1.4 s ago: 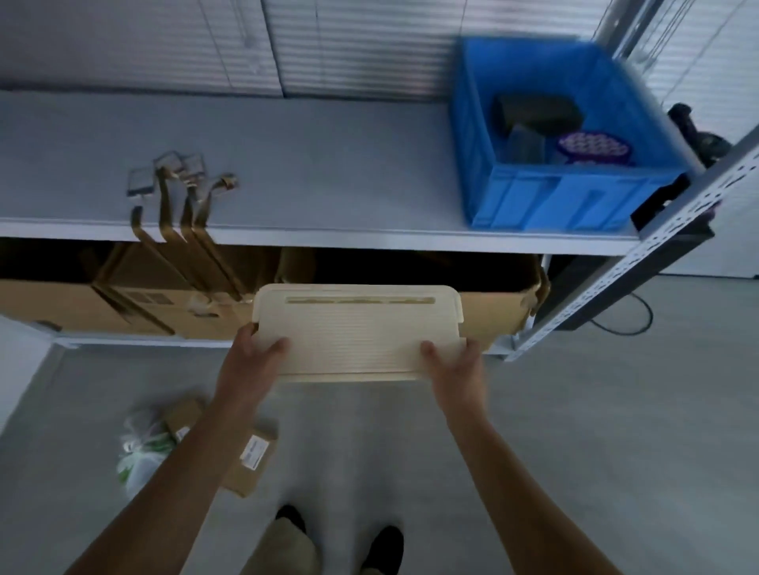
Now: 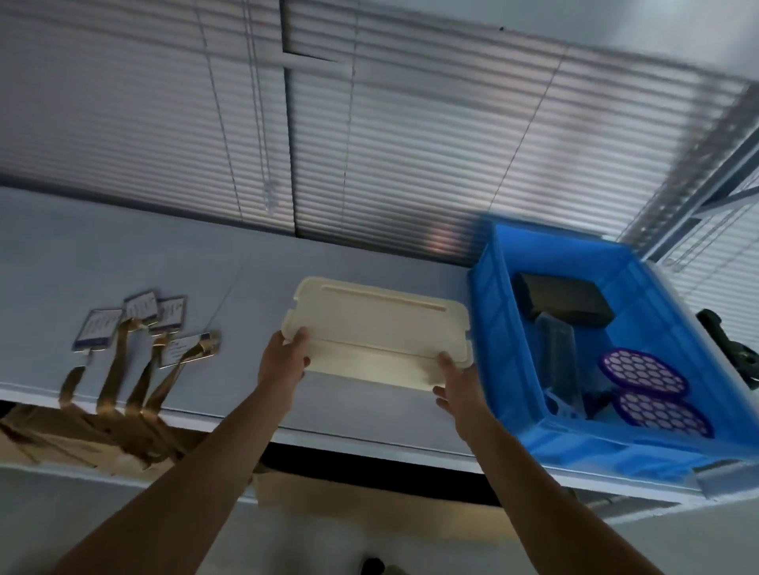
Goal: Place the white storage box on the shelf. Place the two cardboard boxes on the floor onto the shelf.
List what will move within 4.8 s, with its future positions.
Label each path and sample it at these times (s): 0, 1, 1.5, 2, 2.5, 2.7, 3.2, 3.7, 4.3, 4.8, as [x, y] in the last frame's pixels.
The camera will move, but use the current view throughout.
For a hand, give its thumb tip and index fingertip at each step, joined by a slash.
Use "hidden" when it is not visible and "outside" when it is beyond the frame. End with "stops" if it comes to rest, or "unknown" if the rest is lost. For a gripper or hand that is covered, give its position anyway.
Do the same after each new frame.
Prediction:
white lidded storage box: [377, 333] [398, 254] stops
left hand: [304, 327]/[299, 329] [351, 241]/[344, 249] [225, 447]/[229, 441] outside outside outside outside outside outside outside
right hand: [441, 355]/[448, 360] [438, 261]/[447, 271] [330, 369]/[327, 375] outside outside outside outside outside outside outside/[75, 572]

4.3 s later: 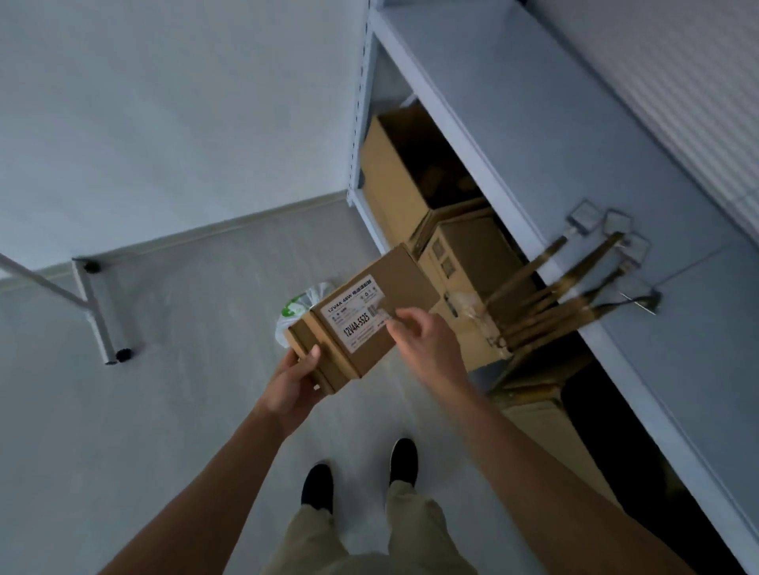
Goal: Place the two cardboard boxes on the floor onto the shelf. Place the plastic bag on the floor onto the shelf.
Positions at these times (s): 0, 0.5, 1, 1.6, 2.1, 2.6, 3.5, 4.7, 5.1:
small labeled cardboard box: [315, 356] [534, 433] [716, 549] outside outside outside outside stops
small labeled cardboard box: [372, 311] [563, 414] [754, 517] outside outside outside outside stops
left hand: [324, 349]/[329, 333] [477, 386]/[505, 392] [700, 431]/[717, 464] outside outside outside [528, 393]/[541, 390] [298, 328]/[290, 320] [291, 320]/[284, 317]
right hand: [389, 316]/[394, 312] [643, 426]/[612, 405] outside outside outside outside [689, 453]/[680, 459] [309, 322]/[310, 312] [315, 305]/[313, 301]

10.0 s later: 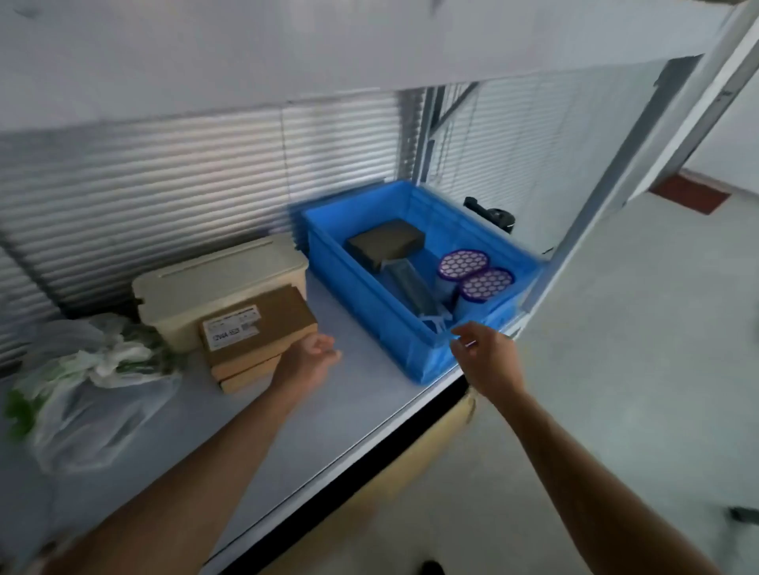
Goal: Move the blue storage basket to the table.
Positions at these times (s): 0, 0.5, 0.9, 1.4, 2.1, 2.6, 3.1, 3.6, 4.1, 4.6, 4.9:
blue plastic storage basket: [417, 273] [411, 280] [426, 297] [472, 358] [583, 472] outside hidden hidden hidden hidden hidden
left hand: [340, 353]/[336, 349] [403, 308]/[387, 309] [405, 296]/[388, 319] [387, 282]/[369, 258] [478, 341]/[478, 331] outside/[709, 555] outside unknown
right hand: [454, 344]/[452, 335] [473, 293]/[479, 315] [497, 320]/[507, 324] [612, 408]/[605, 403] outside unknown

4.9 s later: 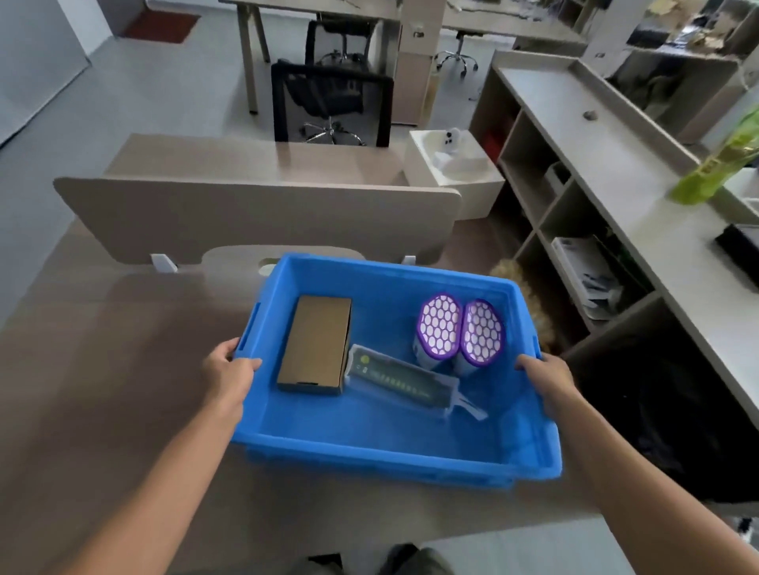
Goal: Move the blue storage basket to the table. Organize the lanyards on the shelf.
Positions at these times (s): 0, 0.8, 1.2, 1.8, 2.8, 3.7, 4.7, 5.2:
blue plastic storage basket: [396, 368] [420, 324] [424, 326] [424, 325] hidden hidden hidden hidden
left hand: [256, 358]/[245, 339] [306, 347]/[286, 325] [307, 384]/[280, 351] [314, 400]/[285, 382] outside unknown
right hand: [515, 366]/[511, 364] [517, 313]/[519, 308] [544, 372]/[549, 356] [538, 362]/[550, 358] outside outside unknown

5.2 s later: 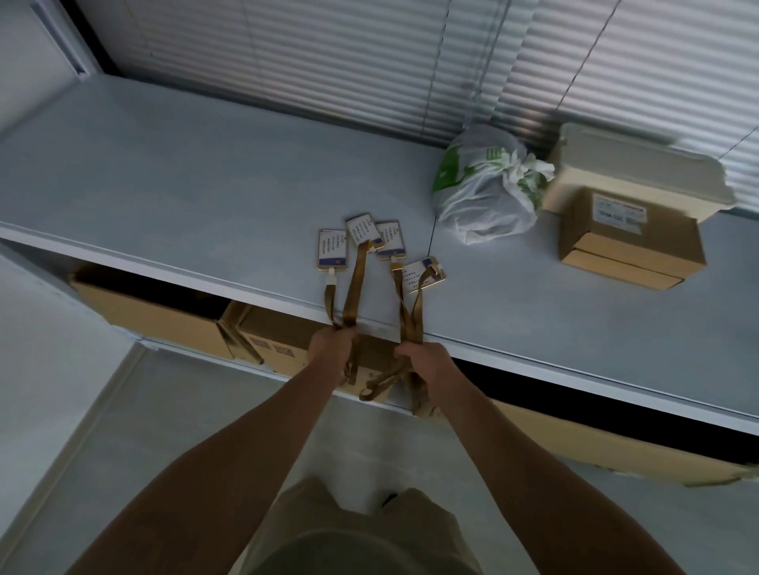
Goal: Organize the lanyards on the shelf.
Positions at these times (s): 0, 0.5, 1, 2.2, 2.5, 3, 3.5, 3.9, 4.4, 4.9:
bunch of brown lanyards with badges: [377, 302] [388, 300] [387, 277] [434, 256] [453, 257] [456, 257] [450, 267] [478, 268] [484, 273] [471, 277]
left hand: [357, 326]/[356, 338] [347, 270]/[353, 278] [347, 204]/[357, 221] [365, 239]/[387, 263] [382, 242]/[422, 287] [402, 290]/[408, 280] [419, 275]/[432, 260] [455, 296]/[471, 273] [488, 286]/[503, 252] [442, 279]/[463, 281]
right hand: [394, 351]/[396, 357] [430, 281]/[427, 286] [420, 199]/[401, 217] [435, 143]/[443, 164] [506, 135]/[521, 150] [510, 179]/[486, 193] [487, 150]/[503, 173] [525, 157]/[533, 178] [532, 148]/[544, 171] [520, 251]/[517, 252]

